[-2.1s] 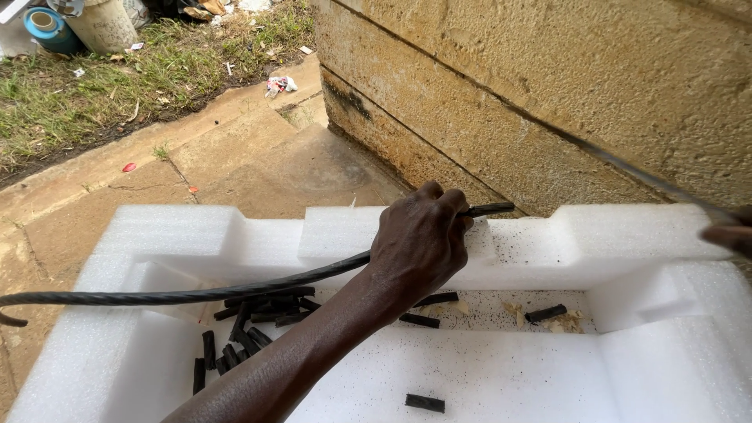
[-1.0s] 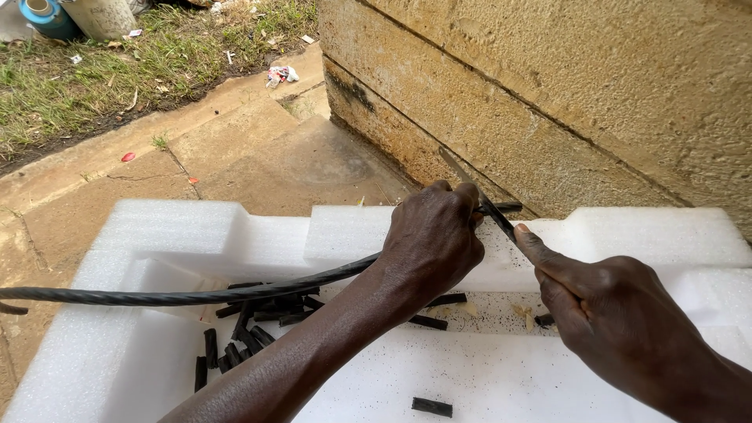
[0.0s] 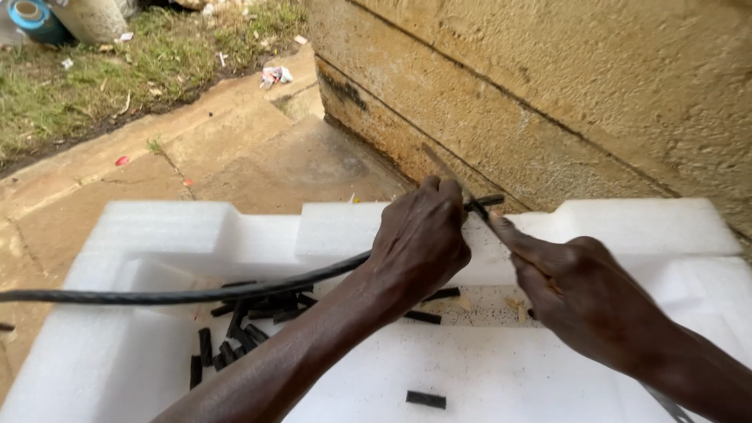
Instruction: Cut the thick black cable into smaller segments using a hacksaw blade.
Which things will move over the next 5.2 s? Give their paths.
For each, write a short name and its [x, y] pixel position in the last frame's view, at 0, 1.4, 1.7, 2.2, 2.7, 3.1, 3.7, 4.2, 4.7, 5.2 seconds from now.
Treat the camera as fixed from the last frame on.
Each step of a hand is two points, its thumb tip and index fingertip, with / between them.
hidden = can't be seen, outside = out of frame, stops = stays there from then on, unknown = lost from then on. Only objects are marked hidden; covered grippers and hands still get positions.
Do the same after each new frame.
long thick black cable: [253, 290] [258, 275] [251, 281] [245, 279] [253, 271] [249, 273] [238, 291] [233, 315] [207, 374] [194, 390]
hacksaw blade: [541, 270] [543, 259] [545, 276] [528, 260] [518, 249] [551, 274] [549, 224] [545, 232] [531, 241] [522, 267]
left hand: [443, 222]/[449, 213] [447, 227]/[450, 219] [444, 229]/[445, 219] [449, 232]/[450, 218] [450, 226]/[449, 222] [461, 214]/[455, 212] [480, 213]/[476, 219] [472, 222]/[473, 237] [460, 228]/[462, 230] [449, 233]/[448, 238]
right hand: [524, 264]/[485, 210] [516, 249]/[476, 210] [527, 272]/[491, 222] [511, 256]/[475, 208] [498, 245]/[468, 199] [545, 290]/[520, 234] [517, 229]/[551, 255] [510, 230]/[562, 260] [505, 234]/[500, 224] [528, 280]/[496, 222]

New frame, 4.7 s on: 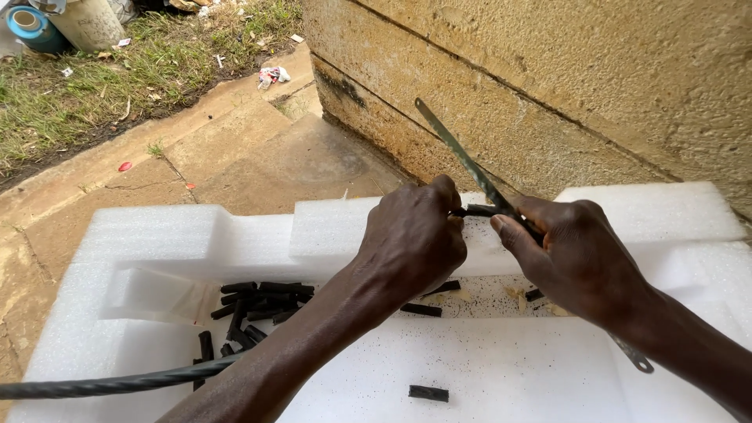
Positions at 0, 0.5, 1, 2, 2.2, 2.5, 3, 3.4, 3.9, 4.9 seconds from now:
long thick black cable: [206, 369] [193, 384] [187, 383] [173, 397] [168, 401] [169, 401] [162, 395] [172, 393] [154, 398] outside
hacksaw blade: [525, 228] [517, 255] [519, 247] [514, 250] [515, 260] [524, 280] [533, 286] [541, 293] [640, 270] [500, 298]
left hand: [454, 218]/[456, 220] [443, 223]/[441, 228] [447, 213]/[450, 225] [457, 222]/[454, 226] [452, 226]/[453, 233] [457, 225]/[459, 228] [454, 230]/[458, 232] [452, 232]/[458, 230] [458, 231]/[463, 228] [437, 314]/[433, 333]
right hand: [499, 222]/[494, 212] [524, 268]/[489, 210] [508, 252]/[475, 200] [505, 252]/[464, 202] [514, 271]/[477, 212] [527, 282]/[486, 224] [538, 305]/[498, 245] [541, 314]/[504, 250] [614, 283]/[598, 224] [484, 299]/[449, 241]

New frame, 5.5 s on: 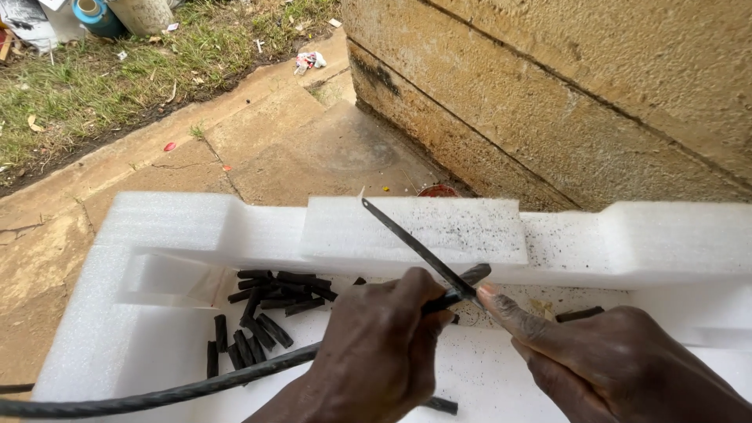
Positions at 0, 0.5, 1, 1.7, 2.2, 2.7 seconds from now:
long thick black cable: [188, 392] [208, 327] [210, 328] [215, 338] [198, 331] [189, 350]
hacksaw blade: [511, 327] [517, 334] [504, 328] [501, 345] [574, 311] [518, 305]
left hand: [450, 328]/[470, 285] [411, 327]/[434, 308] [441, 334]/[449, 321] [430, 338]/[428, 331] [445, 319]/[442, 310] [445, 293]/[439, 296]
right hand: [521, 353]/[478, 282] [531, 356]/[482, 292] [516, 356]/[478, 290] [528, 379]/[480, 315] [541, 327]/[528, 251] [495, 315]/[464, 278]

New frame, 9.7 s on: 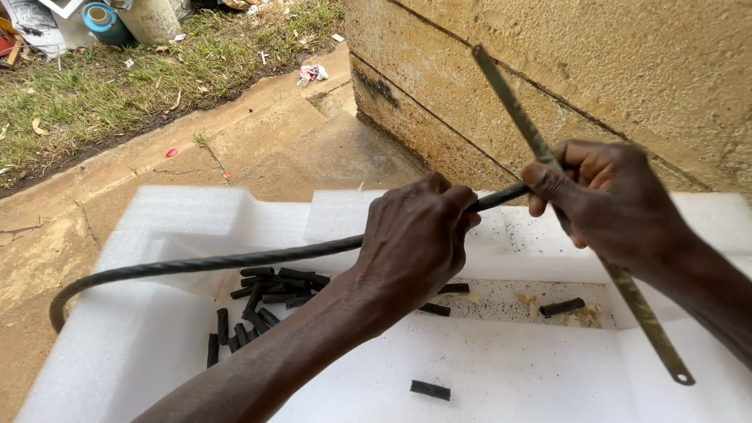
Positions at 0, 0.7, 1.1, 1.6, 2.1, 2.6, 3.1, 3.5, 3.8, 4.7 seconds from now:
long thick black cable: [259, 258] [261, 257] [248, 257] [257, 264] [267, 255] [248, 234] [249, 228] [254, 229] stops
hacksaw blade: [576, 211] [568, 235] [551, 252] [560, 246] [556, 244] [552, 234] [568, 249] [593, 245] [623, 248] [589, 263]
left hand: [470, 213]/[465, 220] [464, 223]/[460, 225] [476, 212]/[464, 222] [473, 213]/[464, 211] [476, 227]/[478, 210] [470, 229]/[485, 220] [475, 223]/[475, 217] [479, 219]/[476, 219] [484, 217]/[480, 214] [474, 224]/[485, 201]
right hand: [526, 178]/[525, 198] [527, 210]/[516, 202] [518, 227]/[491, 178] [518, 227]/[490, 183] [524, 225]/[509, 176] [519, 222]/[504, 179] [531, 228]/[501, 192] [555, 203]/[547, 158] [580, 199]/[569, 152] [548, 242]/[514, 189]

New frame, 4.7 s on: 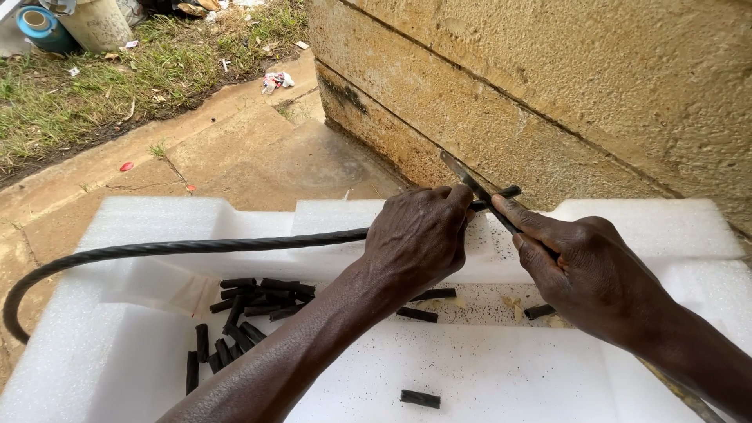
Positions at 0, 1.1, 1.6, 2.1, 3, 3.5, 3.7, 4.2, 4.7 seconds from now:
long thick black cable: [229, 244] [229, 244] [227, 245] [214, 238] [230, 236] [235, 235] [239, 238] [237, 237] [243, 237]
hacksaw blade: [558, 258] [557, 271] [562, 266] [556, 267] [540, 256] [546, 287] [555, 289] [545, 284] [543, 276]
left hand: [450, 226]/[459, 204] [451, 223]/[454, 198] [447, 232]/[452, 202] [440, 232]/[447, 203] [463, 225]/[461, 218] [450, 217]/[455, 208] [445, 227]/[451, 213] [453, 224]/[456, 217] [461, 221]/[461, 224]
right hand: [520, 241]/[486, 191] [535, 258]/[495, 204] [526, 252]/[488, 206] [515, 248]/[482, 203] [479, 210]/[458, 193] [508, 255]/[477, 207] [522, 265]/[491, 214] [506, 246]/[478, 197] [496, 234]/[474, 189]

